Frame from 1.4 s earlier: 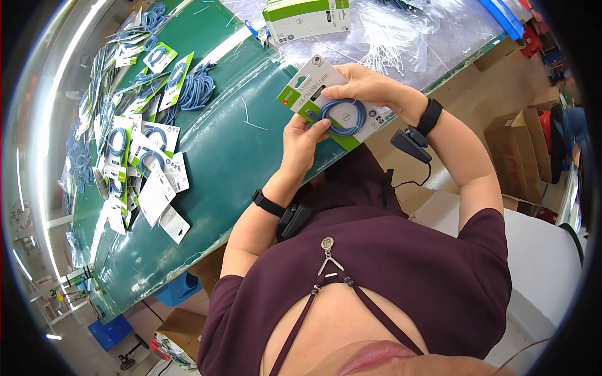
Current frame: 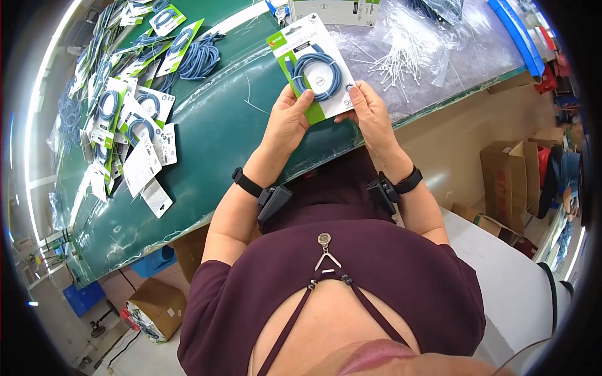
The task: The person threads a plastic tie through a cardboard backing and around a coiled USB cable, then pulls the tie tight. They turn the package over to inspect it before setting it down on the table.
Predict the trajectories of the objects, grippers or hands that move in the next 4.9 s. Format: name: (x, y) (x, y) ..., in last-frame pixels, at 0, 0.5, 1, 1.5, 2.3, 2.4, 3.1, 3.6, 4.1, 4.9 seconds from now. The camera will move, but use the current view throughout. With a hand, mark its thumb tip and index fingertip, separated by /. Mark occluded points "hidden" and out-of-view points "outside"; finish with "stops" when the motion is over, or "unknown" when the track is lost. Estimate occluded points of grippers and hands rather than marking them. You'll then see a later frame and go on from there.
green and white card with coiled blue USB cable: (312, 70) (302, 74) (319, 89) (301, 55) (301, 54) (301, 55) (317, 50) (311, 47) (306, 40) (395, 130)
white plastic tie: hidden hidden hidden hidden (325, 79) (325, 78) (373, 55) hidden hidden hidden
left hand: (307, 87)/(315, 80) (307, 98)/(303, 81) (321, 116)/(314, 94) (292, 78)/(310, 74) (298, 81)/(309, 77) (298, 81)/(310, 77) (316, 75)/(316, 59) (327, 82)/(311, 58) (325, 79)/(309, 56) (333, 105)/(330, 97)
right hand: (354, 87)/(339, 89) (397, 72)/(391, 74) (368, 45)/(369, 41) (361, 51)/(365, 48) (341, 82)/(343, 80) (341, 80)/(343, 78) (354, 79)/(356, 65) (350, 69)/(363, 45) (341, 98)/(338, 93) (415, 104)/(383, 90)

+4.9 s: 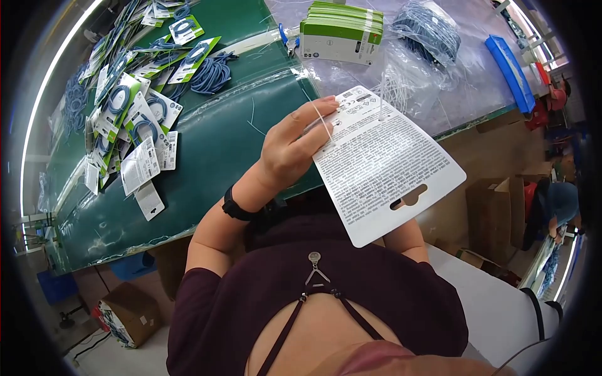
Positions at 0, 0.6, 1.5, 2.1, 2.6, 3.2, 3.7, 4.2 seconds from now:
green and white card with coiled blue USB cable: (381, 160) (383, 164) (378, 172) (372, 182) (376, 181) (374, 161) (321, 81) (327, 85)
white plastic tie: hidden hidden hidden hidden hidden hidden (361, 137) (340, 125)
left hand: (329, 134)/(328, 126) (331, 138)/(334, 128) (338, 148)/(331, 133) (341, 155)/(329, 140) (341, 155)/(335, 141) (330, 142)/(327, 130) (324, 117)/(313, 102) (322, 120)/(315, 103)
right hand: (401, 138)/(374, 125) (395, 146)/(382, 137) unknown

